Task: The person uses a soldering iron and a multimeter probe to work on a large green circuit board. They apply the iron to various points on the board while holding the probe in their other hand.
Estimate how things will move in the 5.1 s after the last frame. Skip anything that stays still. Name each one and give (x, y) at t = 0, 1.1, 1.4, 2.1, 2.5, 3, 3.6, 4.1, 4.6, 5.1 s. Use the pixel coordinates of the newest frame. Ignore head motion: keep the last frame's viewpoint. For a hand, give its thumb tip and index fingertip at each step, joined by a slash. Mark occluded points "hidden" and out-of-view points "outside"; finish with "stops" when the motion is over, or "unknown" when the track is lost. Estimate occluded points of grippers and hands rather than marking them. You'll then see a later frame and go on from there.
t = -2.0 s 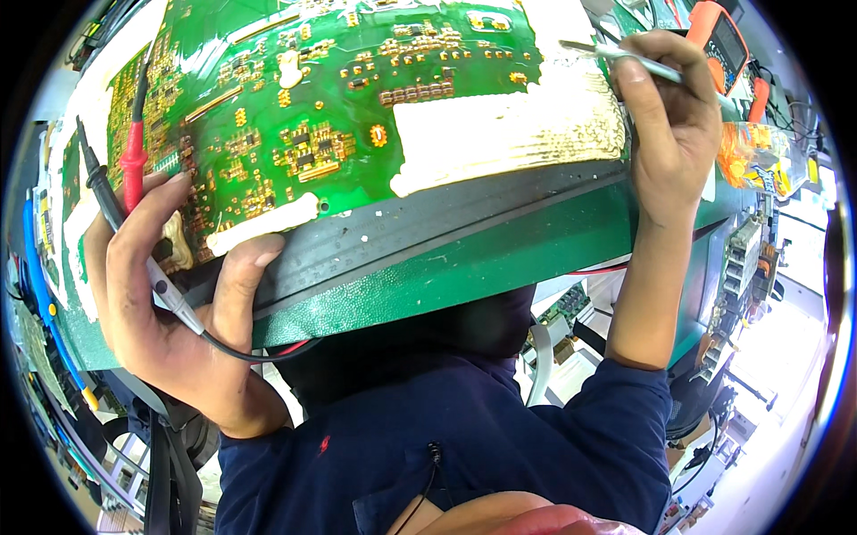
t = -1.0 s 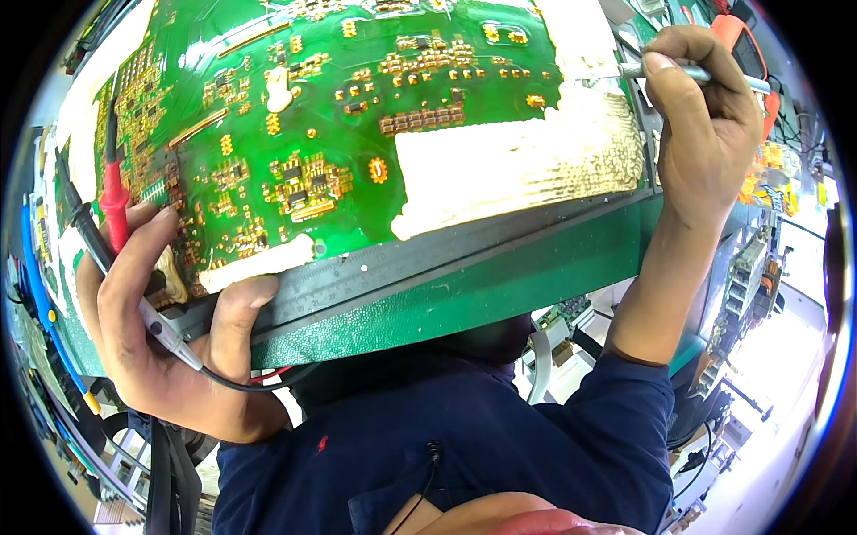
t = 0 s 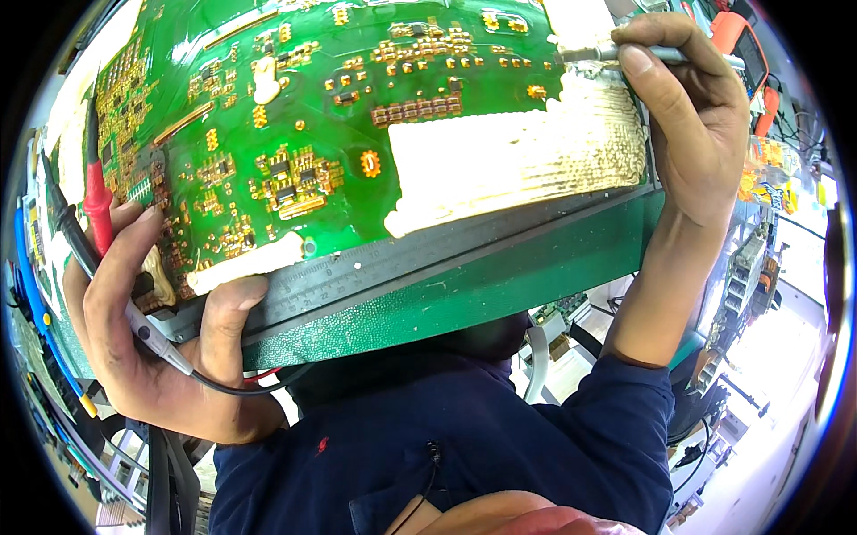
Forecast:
right hand: (641, 57)/(627, 29) (647, 53)/(635, 30) (638, 46)/(625, 28) (639, 43)/(627, 12) (644, 45)/(634, 16) (632, 45)/(623, 15) (617, 37)/(610, 12) (635, 49)/(619, 17) (636, 37)/(631, 25) (638, 54)/(625, 21)

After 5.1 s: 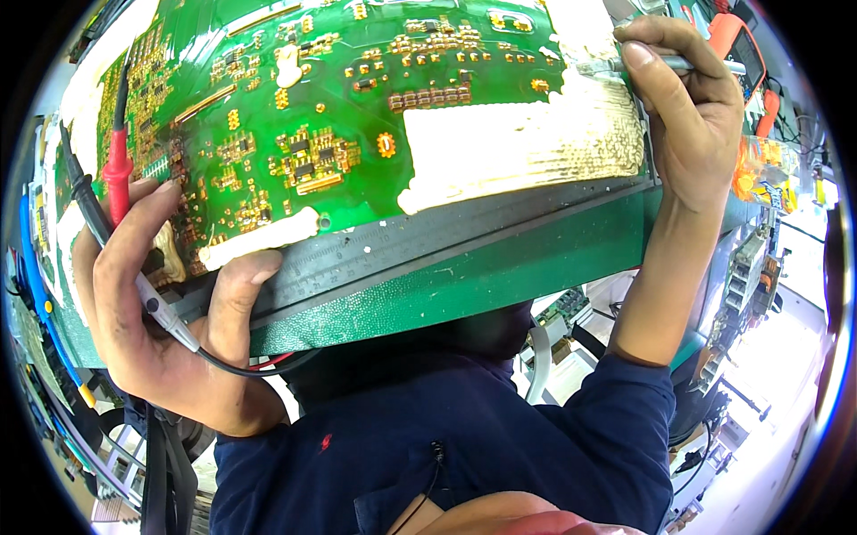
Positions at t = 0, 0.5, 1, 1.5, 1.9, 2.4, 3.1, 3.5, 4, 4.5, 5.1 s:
silver pen-shaped blade tool: (668, 63) (676, 66) (676, 62) (669, 58) (679, 62) (692, 77) (690, 70) (674, 62) (692, 73) (700, 77) (700, 76)
right hand: (635, 53)/(623, 23) (635, 45)/(621, 24) (645, 40)/(634, 27) (647, 39)/(628, 23) (647, 23)/(639, 0) (661, 52)/(659, 31) (653, 46)/(643, 22) (641, 48)/(624, 18) (677, 56)/(663, 31) (669, 55)/(661, 36) (668, 51)/(663, 34)

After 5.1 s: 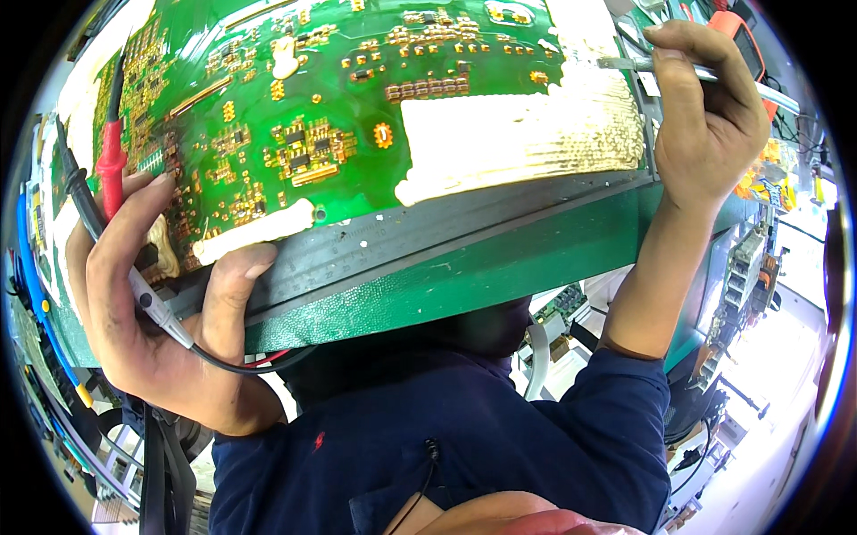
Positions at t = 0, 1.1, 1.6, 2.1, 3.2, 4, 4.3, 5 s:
silver pen-shaped blade tool: (700, 72) (670, 48) (681, 54) (668, 51) stops
right hand: (668, 46)/(663, 30) (642, 36)/(623, 21) (645, 35)/(629, 21) (638, 33)/(621, 19) (649, 34)/(629, 17) (640, 32)/(618, 15) (640, 36)/(614, 13) (643, 36)/(620, 17)

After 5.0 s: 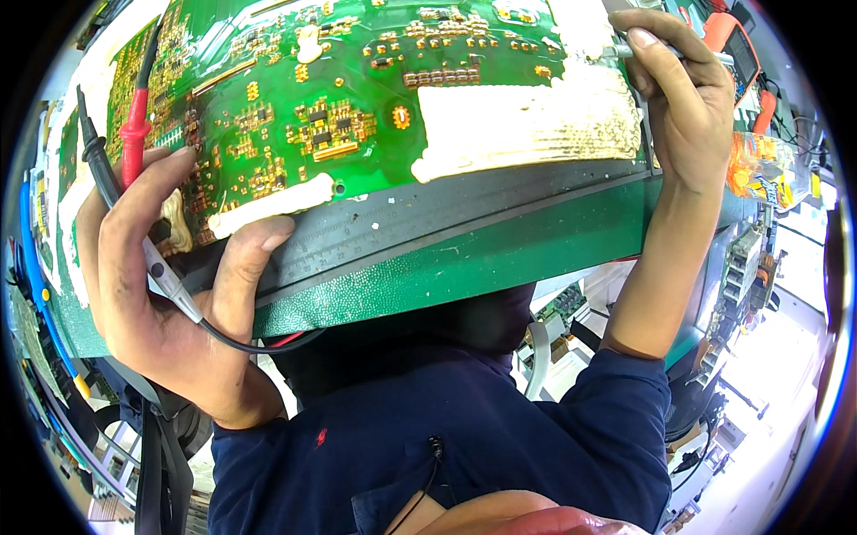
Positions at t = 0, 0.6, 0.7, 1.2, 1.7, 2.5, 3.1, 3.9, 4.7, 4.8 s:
silver pen-shaped blade tool: (667, 52) (673, 56) (675, 56) (662, 19) (672, 51) (666, 20) (667, 16) (683, 24) (674, 53) (671, 50)
right hand: (640, 37)/(619, 20) (634, 42)/(616, 30) (651, 38)/(630, 25) (665, 18)/(645, 0) (650, 48)/(634, 25) (567, 21)/outside (563, 7)/outside (619, 26)/outside (633, 27)/(631, 13) (630, 26)/(628, 14)

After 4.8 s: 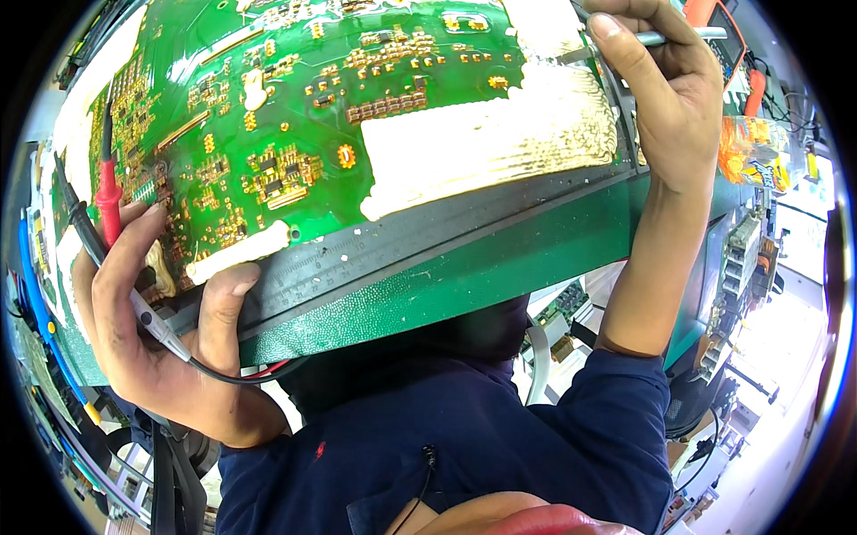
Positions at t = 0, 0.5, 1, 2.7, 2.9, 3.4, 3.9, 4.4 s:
right hand: (598, 17)/(596, 4) (597, 15)/(593, 4) (588, 15)/(575, 3) (592, 24)/(575, 4) (591, 21)/(571, 2) (604, 14)/outside (591, 18)/(575, 3) (622, 12)/outside

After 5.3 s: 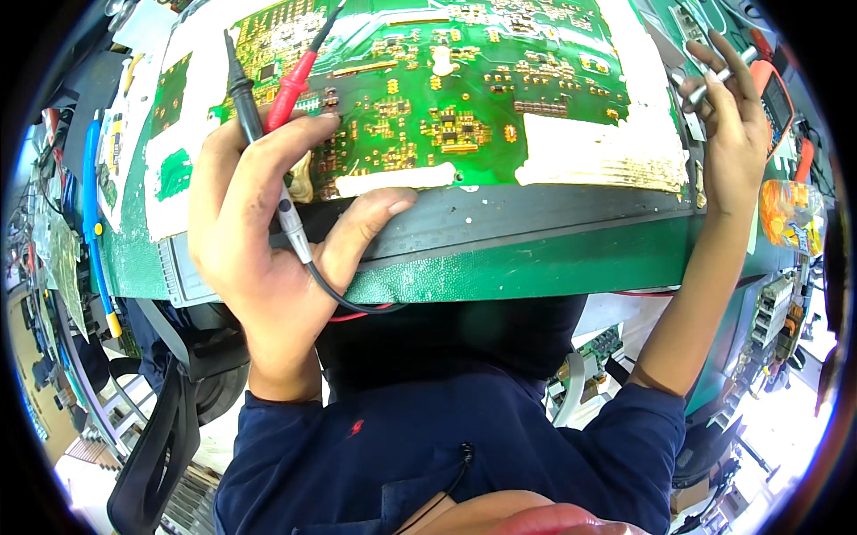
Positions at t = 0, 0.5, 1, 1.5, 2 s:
large green circuit board: (435, 83) (427, 79) (427, 72) (410, 70) (353, 88)
silver pen-shaped blade tool: (710, 84) (705, 77) (709, 63) (702, 67) (690, 85)
left hand: (391, 192)/(320, 118) (387, 183)/(321, 116) (389, 176)/(320, 116) (374, 166)/(320, 110) (293, 185)/(319, 132)
right hand: (714, 70)/(710, 36) (698, 63)/(702, 36) (716, 69)/(710, 34) (698, 61)/(701, 35) (686, 74)/(684, 60)

